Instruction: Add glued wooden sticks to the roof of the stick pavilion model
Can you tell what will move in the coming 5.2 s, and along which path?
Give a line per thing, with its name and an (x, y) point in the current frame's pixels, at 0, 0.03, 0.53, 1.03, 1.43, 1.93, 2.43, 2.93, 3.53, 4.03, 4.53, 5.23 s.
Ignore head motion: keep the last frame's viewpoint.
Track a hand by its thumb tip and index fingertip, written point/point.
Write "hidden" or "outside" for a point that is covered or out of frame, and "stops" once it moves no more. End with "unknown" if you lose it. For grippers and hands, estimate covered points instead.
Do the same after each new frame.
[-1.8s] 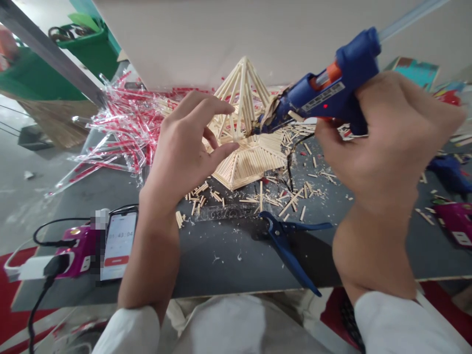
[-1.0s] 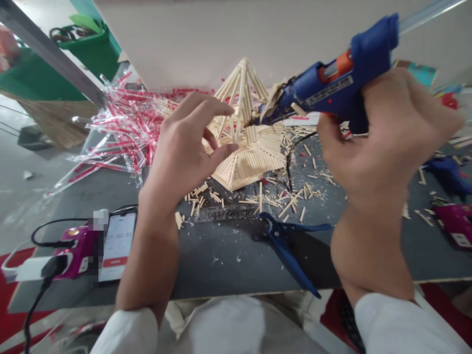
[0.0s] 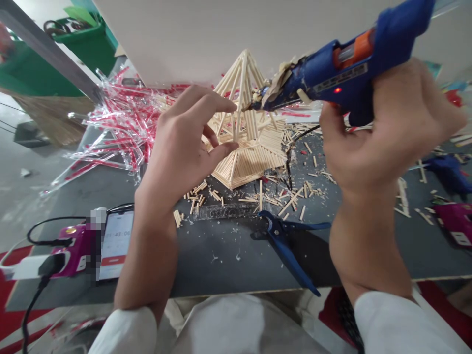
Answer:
blue hot glue gun with orange collar: (347, 71) (347, 70) (356, 67) (336, 146) (342, 145) stops
short wooden stick: (237, 126) (237, 125) (235, 124) (236, 128) (256, 136) (253, 145) (240, 134) (234, 130) (240, 127) (241, 127) stops
left hand: (235, 146)/(242, 115) (234, 147)/(242, 115) (231, 142)/(237, 110) (231, 148)/(237, 111) (255, 154)/(263, 121) (255, 145)/(251, 146) (240, 132)/(238, 136) (231, 123)/(227, 129) (236, 125)/(233, 123) (241, 126)/(238, 129) (240, 127)/(237, 132) (243, 123)/(235, 135)
right hand: (322, 105)/(348, 57) (323, 105)/(349, 57) (334, 97)/(363, 53) (319, 141)/(343, 143) (257, 153)/(265, 128) (244, 164)/(254, 148) (249, 149)/(238, 124) (243, 140)/(233, 117) (250, 137)/(234, 113) (251, 138)/(233, 115) (255, 134)/(240, 115) (252, 139)/(239, 113)

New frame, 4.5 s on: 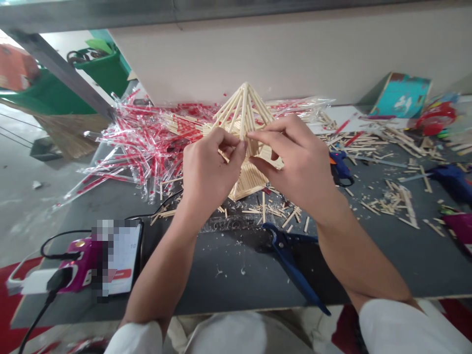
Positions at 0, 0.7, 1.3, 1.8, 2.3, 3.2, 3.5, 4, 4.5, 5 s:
short wooden stick: (246, 146) (245, 144) (246, 138) (244, 138) (243, 138) (243, 138) (242, 137) (243, 136) (244, 134) (244, 129)
left hand: (243, 146)/(240, 151) (245, 143)/(238, 153) (245, 144)/(238, 151) (243, 142)/(238, 150) (246, 147)/(241, 149) (241, 150)/(241, 149) (242, 151)/(242, 151) (242, 151)/(242, 150) (249, 150)/(248, 138) (246, 139)/(247, 136)
right hand: (257, 153)/(242, 137) (254, 157)/(242, 135) (269, 143)/(251, 133) (272, 136)/(271, 139) (256, 136)/(258, 118) (265, 124)/(264, 127) (250, 129)/(258, 119) (267, 111)/(258, 111) (254, 121)/(254, 122) (279, 106)/(270, 107)

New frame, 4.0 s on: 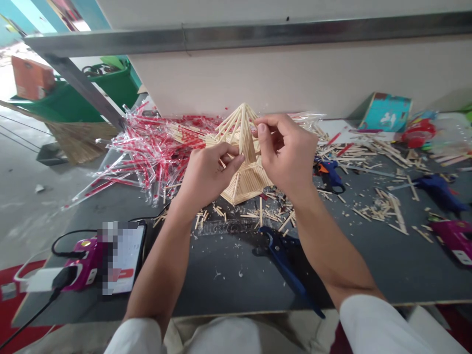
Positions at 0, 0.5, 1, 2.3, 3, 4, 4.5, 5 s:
short wooden stick: (241, 146) (242, 144) (242, 140) (242, 144) (241, 145) (233, 155) stops
left hand: (241, 159)/(241, 158) (246, 158)/(245, 147) (244, 149)/(244, 146) (240, 152)/(246, 148) (247, 163)/(240, 154) (240, 173)/(235, 161) (242, 172)/(232, 164) (244, 170)/(231, 165)
right hand: (261, 127)/(254, 126) (250, 134)/(251, 135) (271, 122)/(264, 123) (272, 118)/(259, 142) (329, 99)/(334, 107) (292, 120)/(278, 126) (247, 157)/(236, 126) (246, 156)/(230, 138)

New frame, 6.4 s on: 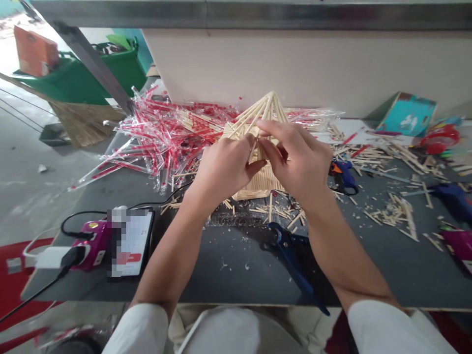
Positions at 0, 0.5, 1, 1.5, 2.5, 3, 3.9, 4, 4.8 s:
right hand: (267, 142)/(258, 124) (265, 144)/(252, 127) (265, 145)/(261, 133) (265, 144)/(262, 141) (264, 147)/(261, 140) (263, 148)/(262, 143) (268, 144)/(264, 142) (271, 141)/(267, 139) (279, 136)/(275, 136)

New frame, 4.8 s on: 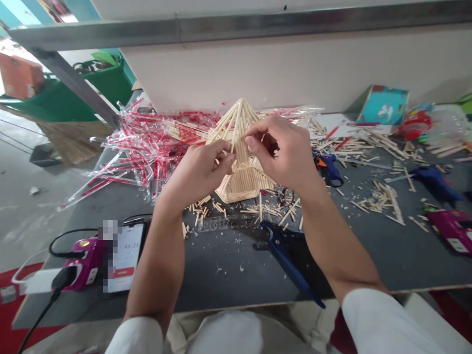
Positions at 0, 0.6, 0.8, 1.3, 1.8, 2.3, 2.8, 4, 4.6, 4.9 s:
left hand: (233, 159)/(233, 162) (236, 158)/(236, 159) (235, 158)/(236, 162) (236, 155)/(234, 155) (236, 152)/(233, 152) (238, 148)/(236, 151) (239, 145)/(237, 151) (240, 147)/(238, 154) (238, 152)/(237, 154) (238, 153)/(237, 153)
right hand: (250, 139)/(248, 139) (245, 154)/(257, 126) (245, 154)/(257, 127) (249, 147)/(254, 123) (245, 150)/(243, 137) (244, 150)/(244, 138) (245, 149)/(235, 138) (246, 151)/(236, 144) (241, 153)/(237, 149) (242, 152)/(235, 140)

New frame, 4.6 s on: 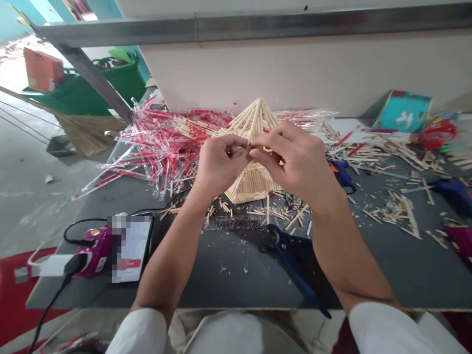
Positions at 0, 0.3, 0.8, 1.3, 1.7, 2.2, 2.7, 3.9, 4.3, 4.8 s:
right hand: (256, 153)/(252, 149) (257, 152)/(250, 140) (259, 154)/(250, 145) (257, 154)/(251, 146) (257, 152)/(253, 148) (261, 140)/(260, 138) (261, 139)/(253, 133) (263, 128)/(257, 122) (254, 137)/(254, 129) (253, 133)/(255, 133)

